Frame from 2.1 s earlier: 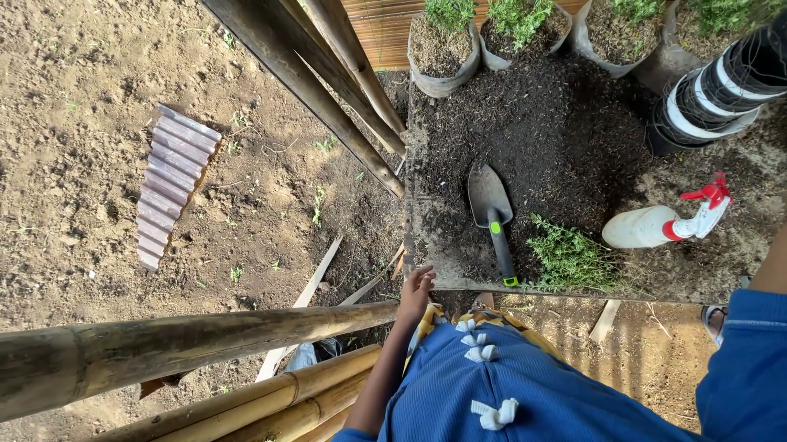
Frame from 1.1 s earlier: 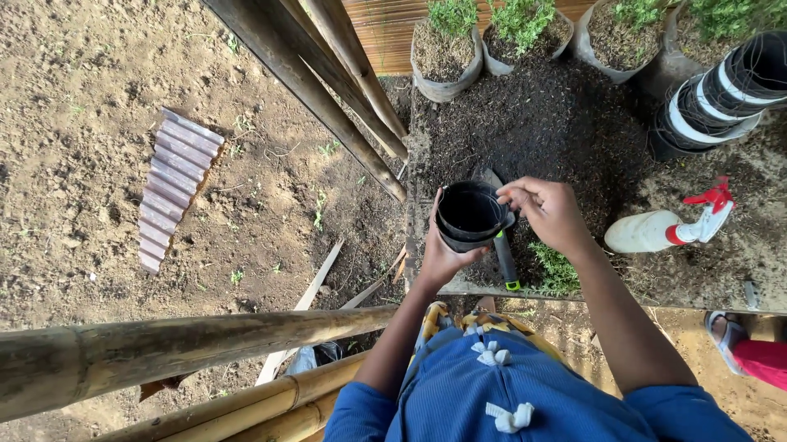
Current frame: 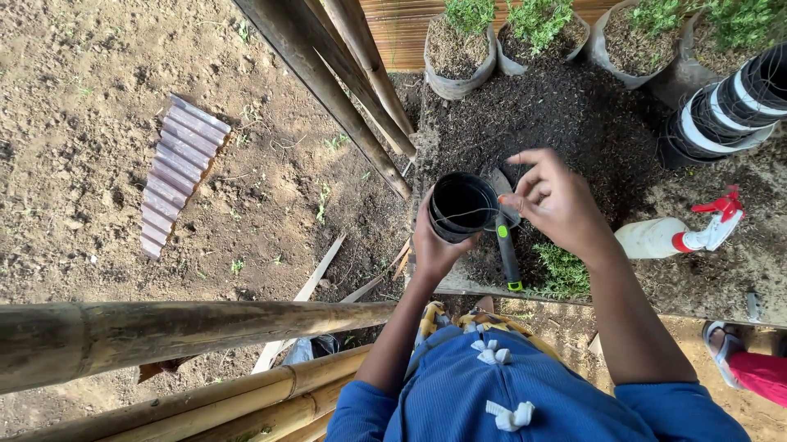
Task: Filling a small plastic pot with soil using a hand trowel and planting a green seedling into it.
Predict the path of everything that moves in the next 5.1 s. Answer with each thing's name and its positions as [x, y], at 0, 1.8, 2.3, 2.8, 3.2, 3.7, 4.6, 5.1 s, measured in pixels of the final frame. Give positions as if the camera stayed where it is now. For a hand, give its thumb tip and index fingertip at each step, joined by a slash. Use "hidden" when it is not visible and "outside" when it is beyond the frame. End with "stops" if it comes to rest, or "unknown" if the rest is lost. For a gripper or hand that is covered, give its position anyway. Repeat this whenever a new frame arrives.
small black plastic pot: [462, 207] [457, 234] [452, 224] [452, 224] [452, 224] [448, 225] [454, 221] [463, 222]
left hand: [479, 234]/[435, 185] [450, 254]/[429, 240] [425, 236]/[419, 223] [415, 245]/[421, 234] [430, 240]/[446, 242] [435, 254]/[426, 244] [428, 232]/[431, 224] [423, 244]/[424, 232]

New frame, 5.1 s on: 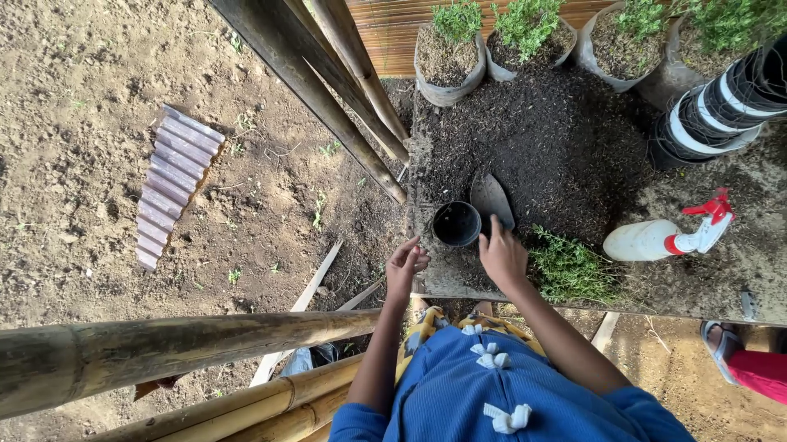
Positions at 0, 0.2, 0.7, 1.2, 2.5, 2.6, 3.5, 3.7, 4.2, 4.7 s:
small black plastic pot: [456, 225] [454, 221] [450, 217] [449, 223] [449, 221] [449, 221] [449, 219] [449, 219] [448, 220] [440, 207]
gray and green hand trowel: [493, 215] [497, 224] [503, 221] [564, 175] [516, 269] [513, 259] [519, 247] [519, 246] [496, 240] [500, 294]
left hand: [417, 248]/[418, 236] [418, 242]/[423, 232] [432, 229]/[429, 217] [432, 233]/[425, 224] [431, 232]/[424, 219] [431, 232]/[424, 218] [432, 233]/[424, 215] [431, 234]/[425, 216] [431, 233]/[424, 215] [422, 222]/[415, 205]
right hand: [479, 235]/[491, 219] [488, 254]/[505, 229] [497, 254]/[511, 234] [558, 207]/[570, 190] [523, 301]/[528, 278] [516, 292]/[522, 269] [531, 283]/[532, 256] [544, 280]/[540, 251] [537, 255]/[516, 232] [528, 318]/[520, 295]

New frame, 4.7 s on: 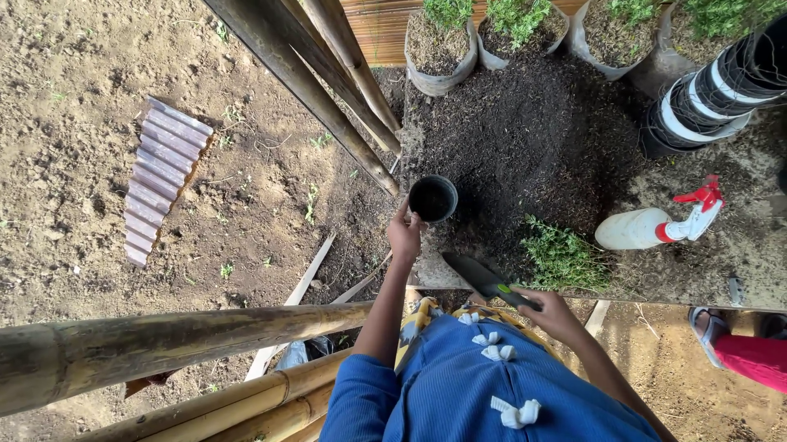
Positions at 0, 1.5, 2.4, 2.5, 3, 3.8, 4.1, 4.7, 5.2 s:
gray and green hand trowel: [492, 285] [499, 232] [496, 225] [490, 223] [512, 251] [502, 228] [507, 232] [508, 192] [506, 201]
right hand: [521, 309]/[513, 286] [505, 265]/[507, 244] [526, 258]/[516, 236] [524, 251]/[509, 232] [534, 292]/[533, 266] [515, 270]/[517, 243] [527, 276]/[525, 247] [524, 233]/[516, 208] [523, 239]/[519, 215]

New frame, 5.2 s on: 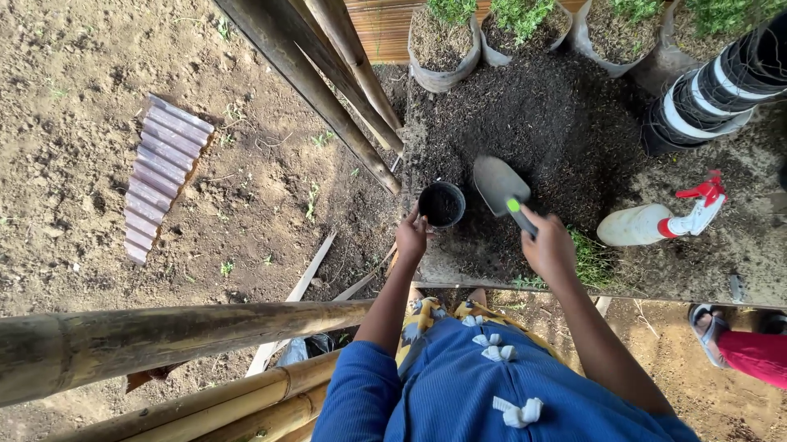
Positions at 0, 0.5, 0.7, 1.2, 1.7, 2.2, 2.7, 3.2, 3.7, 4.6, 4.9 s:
gray and green hand trowel: [509, 198] [495, 215] [499, 220] [499, 227] [512, 256] [488, 215] [504, 227] [488, 222] [471, 138] [500, 237] [494, 221]
right hand: [526, 235]/[522, 211] [501, 252]/[504, 230] [506, 258]/[509, 234] [522, 271]/[514, 241] [530, 295]/[528, 268] [495, 250]/[497, 228] [518, 269]/[519, 242] [521, 261]/[502, 238] [501, 171]/[484, 156] [510, 273]/[513, 255] [501, 257]/[506, 237]

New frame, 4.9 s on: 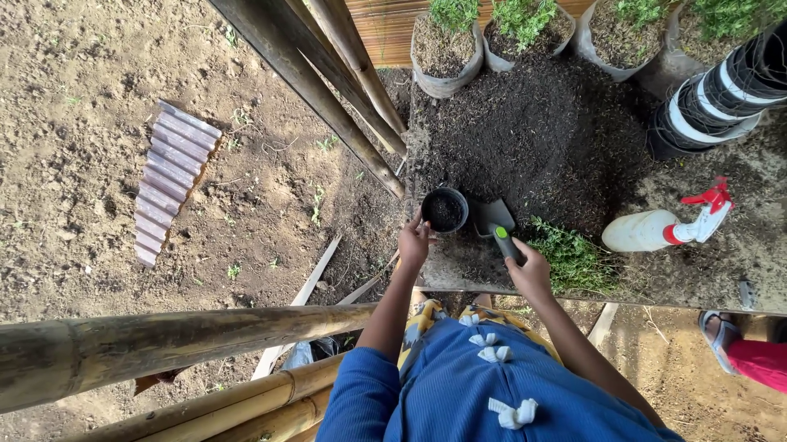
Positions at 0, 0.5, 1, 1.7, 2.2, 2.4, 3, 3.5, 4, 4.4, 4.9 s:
gray and green hand trowel: [498, 226] [511, 231] [489, 228] [491, 201] [513, 263] [503, 246] [503, 229] [491, 233] [502, 233] [503, 230] [500, 212]
right hand: [505, 262]/[510, 242] [527, 276]/[528, 249] [518, 267]/[508, 240] [509, 240]/[508, 215] [527, 299]/[529, 275] [512, 282]/[516, 261] [516, 272]/[520, 247] [521, 273]/[506, 251] [529, 279]/[516, 254] [517, 271]/[518, 245] [513, 246]/[513, 225]

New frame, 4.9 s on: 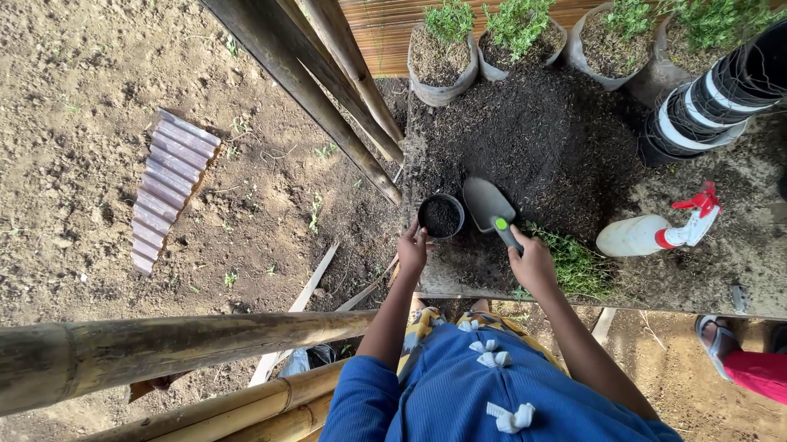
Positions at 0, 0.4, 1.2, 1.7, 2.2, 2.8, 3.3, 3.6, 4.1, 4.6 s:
gray and green hand trowel: [497, 217] [526, 194] [497, 236] [504, 239] [492, 237] [497, 248] [502, 240] [506, 241] [513, 234] [492, 242]
right hand: [510, 251]/[509, 230] [535, 232]/[541, 217] [503, 271]/[506, 250] [519, 280]/[521, 254] [519, 279]/[507, 255] [508, 286]/[510, 263] [513, 282]/[514, 258] [521, 285]/[521, 258] [530, 278]/[530, 252] [502, 279]/[506, 258]

